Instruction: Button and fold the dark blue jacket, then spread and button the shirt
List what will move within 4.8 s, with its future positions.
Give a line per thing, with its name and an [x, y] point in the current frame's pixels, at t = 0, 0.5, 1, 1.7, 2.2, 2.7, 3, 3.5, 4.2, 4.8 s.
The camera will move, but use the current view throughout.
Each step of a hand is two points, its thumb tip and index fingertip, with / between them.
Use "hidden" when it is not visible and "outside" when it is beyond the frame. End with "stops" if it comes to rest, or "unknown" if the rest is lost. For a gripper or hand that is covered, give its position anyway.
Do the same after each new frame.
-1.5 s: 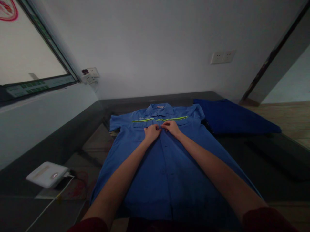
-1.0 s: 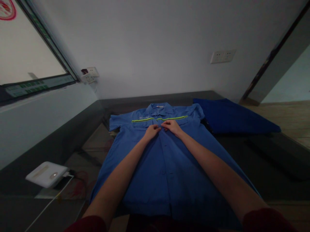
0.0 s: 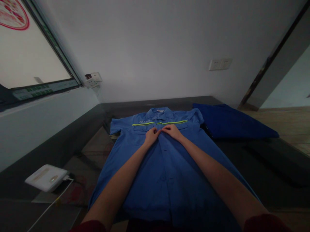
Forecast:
left hand: [160, 130]/[158, 134] [160, 134]/[160, 132] [161, 136]/[160, 134] [156, 133]/[157, 130] [157, 133]/[158, 128] [156, 132]/[159, 128] [158, 143]/[161, 140] [162, 150]/[161, 148] [163, 150]/[161, 150] [164, 143]/[164, 144]
right hand: [162, 130]/[161, 131] [164, 131]/[165, 125] [164, 132]/[165, 127] [166, 131]/[165, 126] [164, 134]/[164, 128] [165, 134]/[164, 132] [160, 153]/[161, 146] [171, 153]/[169, 149] [167, 148]/[166, 146] [168, 143]/[168, 141]

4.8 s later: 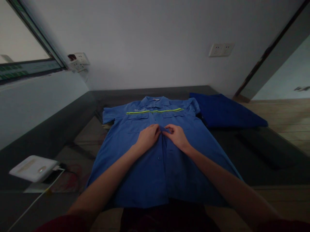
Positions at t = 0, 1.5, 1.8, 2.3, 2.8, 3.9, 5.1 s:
left hand: [159, 132]/[159, 133] [159, 134]/[158, 136] [160, 135]/[159, 136] [159, 135]/[159, 135] [157, 136]/[159, 136] [160, 134]/[158, 137] [159, 132]/[156, 138]
right hand: [163, 132]/[163, 130] [163, 134]/[160, 131] [163, 134]/[160, 132] stops

